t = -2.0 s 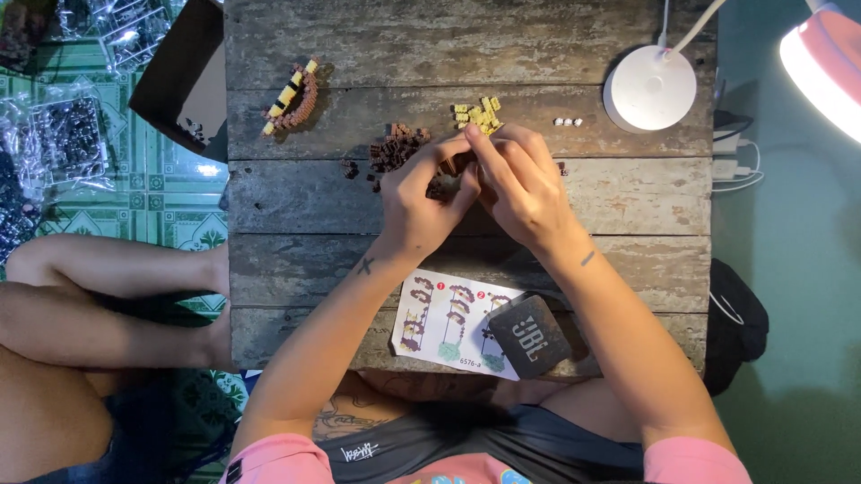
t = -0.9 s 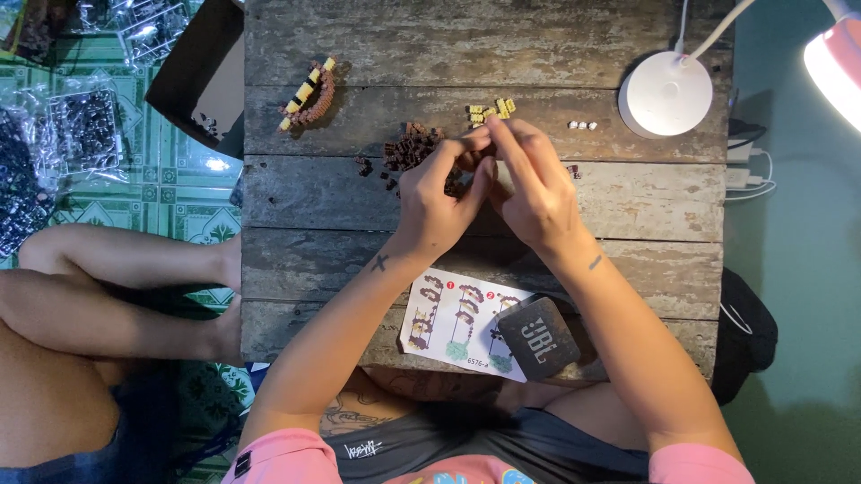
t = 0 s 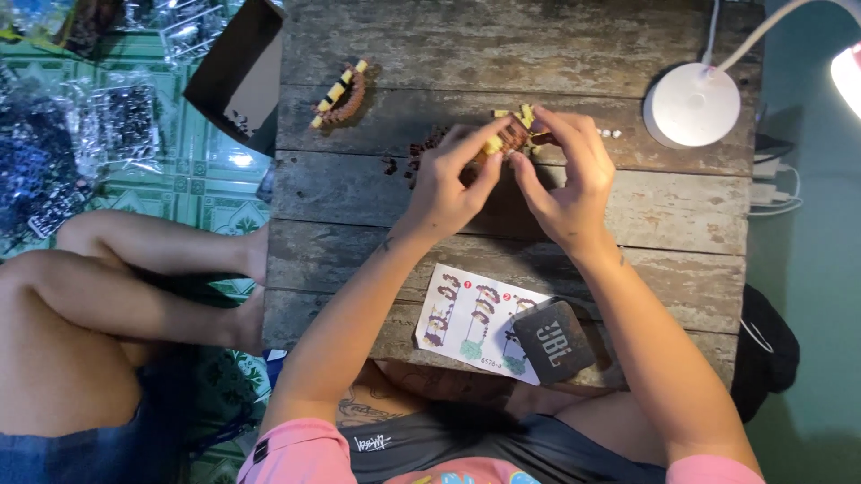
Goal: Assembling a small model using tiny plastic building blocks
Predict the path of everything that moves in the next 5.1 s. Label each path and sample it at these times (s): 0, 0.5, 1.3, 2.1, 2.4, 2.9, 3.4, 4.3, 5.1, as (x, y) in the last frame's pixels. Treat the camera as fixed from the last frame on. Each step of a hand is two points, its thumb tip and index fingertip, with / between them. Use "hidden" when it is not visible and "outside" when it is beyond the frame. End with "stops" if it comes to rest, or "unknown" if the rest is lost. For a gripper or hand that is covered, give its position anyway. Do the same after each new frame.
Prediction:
brown and yellow block model: (506, 138) (515, 140) (511, 136) (483, 130) (387, 142) (366, 204) (364, 214) stops
flat brown block section: hidden hidden hidden (527, 189) (527, 189) (517, 190) (516, 158) (508, 153) (518, 159)
left hand: (498, 155)/(511, 120) (510, 160)/(516, 124) (511, 155)/(513, 119) (494, 135)/(503, 109) (385, 141)/(398, 125) (389, 181)/(397, 188) (508, 155)/(520, 149) (501, 167)/(525, 127) (503, 172)/(535, 128)
right hand: (516, 145)/(535, 106) (530, 145)/(535, 108) (526, 144)/(528, 114) (550, 127)/(541, 100) (534, 179)/(539, 168) (511, 193)/(507, 181) (509, 162)/(518, 158) (514, 156)/(515, 152) (515, 161)/(521, 166)

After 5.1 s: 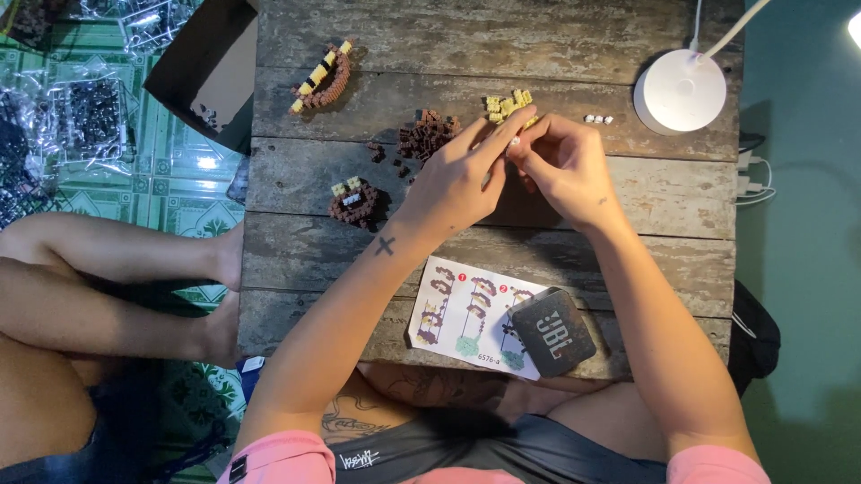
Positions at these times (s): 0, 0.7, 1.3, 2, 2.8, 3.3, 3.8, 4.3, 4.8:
flat brown block section: (517, 140) (488, 136) (475, 141) (477, 144) hidden hidden hidden (497, 136) (463, 120)
tiny white block: hidden (513, 130) (508, 132) (517, 134) hidden hidden (609, 107) hidden hidden
left hand: (498, 156)/(534, 107) (502, 131)/(506, 125) (501, 129)/(506, 128) (504, 134)/(512, 124) (554, 114)/(555, 101) (629, 56)/(597, 69) (575, 102)/(613, 96) (508, 136)/(518, 120) (465, 121)/(468, 106)
right hand: (509, 146)/(515, 151) (518, 133)/(519, 119) (513, 135)/(519, 129) (515, 134)/(518, 129) (561, 116)/(564, 117) (632, 92)/(631, 95) (626, 115)/(621, 108) (513, 133)/(513, 134) (465, 165)/(468, 166)

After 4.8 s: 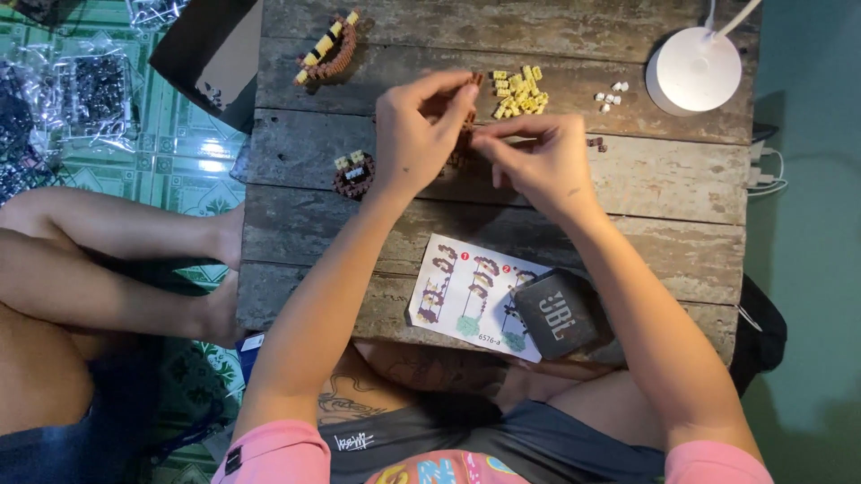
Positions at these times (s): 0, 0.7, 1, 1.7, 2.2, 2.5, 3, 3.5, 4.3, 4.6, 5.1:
flat brown block section: (471, 89) (483, 106) (465, 80) (483, 97) (480, 99) (476, 103) (474, 104) (465, 91) (486, 102) (475, 100) (484, 101)
left hand: (473, 92)/(477, 78) (489, 107)/(503, 86) (471, 88)/(478, 63) (489, 112)/(486, 92) (490, 105)/(486, 88) (490, 111)/(485, 101) (491, 111)/(482, 98) (477, 95)/(477, 82) (488, 113)/(497, 91) (482, 113)/(487, 102) (481, 96)/(491, 82)
right hand: (472, 139)/(475, 140) (506, 104)/(508, 104) (474, 135)/(474, 126) (496, 122)/(493, 116) (500, 112)/(498, 104) (501, 113)/(499, 119) (500, 121)/(495, 120) (485, 124)/(496, 113) (500, 114)/(501, 102) (483, 133)/(483, 124) (490, 119)/(497, 97)

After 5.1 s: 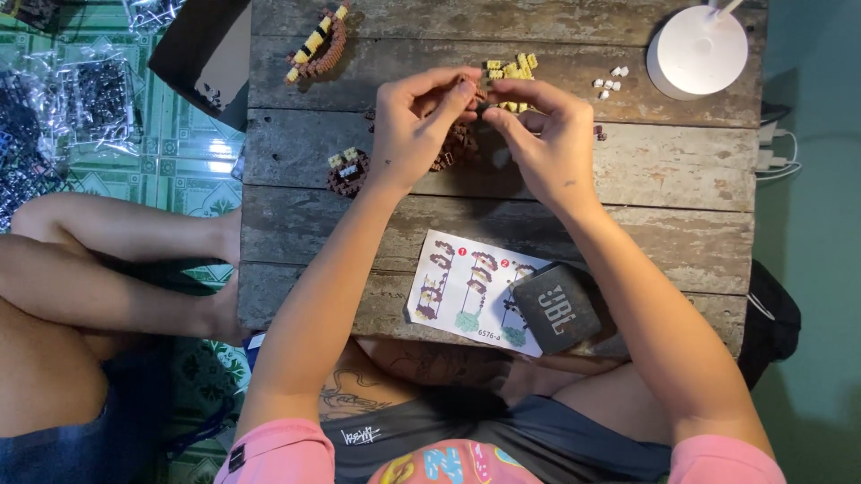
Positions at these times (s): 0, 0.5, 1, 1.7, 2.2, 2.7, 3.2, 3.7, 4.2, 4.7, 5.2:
brown and yellow block model: (348, 171) (348, 171) (348, 171) (348, 171) (394, 142) (508, 82) (499, 85) (509, 94) (514, 100) stops
left hand: (472, 87)/(483, 72) (470, 88)/(476, 70) (477, 101)/(487, 93) (368, 143)/(362, 129) (405, 160)/(396, 129) (509, 94)/(519, 67) (492, 105)/(494, 74) (505, 108)/(509, 74) (505, 116)/(516, 79) (502, 116)/(508, 86) (504, 115)/(505, 86)
right hand: (483, 110)/(490, 87) (481, 138)/(464, 129) (491, 106)/(490, 104) (478, 123)/(473, 116) (482, 124)/(478, 142) (583, 78)/(574, 129) (586, 90)/(559, 108) (518, 105)/(553, 104) (520, 100)/(541, 88) (519, 100)/(520, 83) (521, 114)/(509, 78)

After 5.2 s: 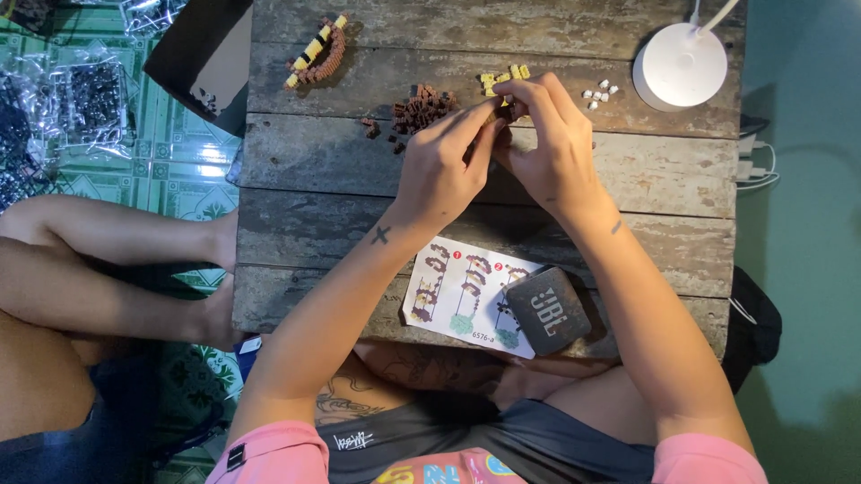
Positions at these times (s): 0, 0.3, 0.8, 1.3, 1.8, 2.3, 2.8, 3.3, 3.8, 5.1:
brown and yellow block model: (506, 109) (498, 114) (394, 109) (367, 145) (341, 178) stops
flat brown block section: hidden hidden (473, 109) (476, 127) (487, 112) (490, 117) (442, 78) (479, 105) (461, 107) (464, 110)
tiny white block: hidden hidden hidden (473, 136) (490, 111) (469, 96) (447, 81) (487, 109) (476, 102) (503, 108)
left hand: (496, 124)/(498, 96) (486, 113)/(486, 89) (385, 85)/(398, 84) (418, 121)/(421, 121) (485, 101)/(490, 84) (488, 112)/(494, 98) (439, 72)/(438, 47) (487, 122)/(490, 85) (472, 111)/(479, 90) (490, 110)/(491, 109)
right hand: (513, 123)/(502, 89) (501, 126)/(497, 92) (511, 106)/(508, 105) (500, 127)/(497, 131) (500, 107)/(508, 90) (499, 115)/(506, 106) (463, 155)/(465, 148) (489, 117)/(492, 110) (471, 136)/(477, 132) (499, 112)/(508, 108)

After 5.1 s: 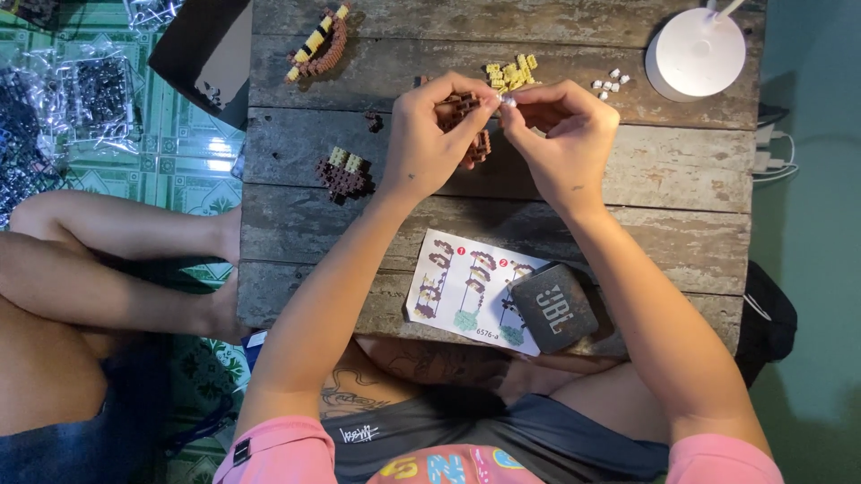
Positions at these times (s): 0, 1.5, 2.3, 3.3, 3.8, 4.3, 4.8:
flat brown block section: (467, 104) (471, 122) (462, 115) (480, 127) (486, 97) (432, 58) (478, 81)
tiny white block: (507, 101) (509, 121) hidden hidden hidden hidden hidden
left hand: (493, 104)/(494, 103) (492, 124)/(504, 106) (498, 119)/(501, 103) (479, 106)/(501, 76) (484, 112)/(502, 65) (445, 69)/(430, 19) (479, 107)/(487, 56)
right hand: (503, 106)/(512, 102) (500, 127)/(514, 120) (500, 120)/(500, 111) (488, 134)/(485, 134) (499, 107)/(502, 104) (478, 139)/(467, 134) (498, 103)/(499, 94)

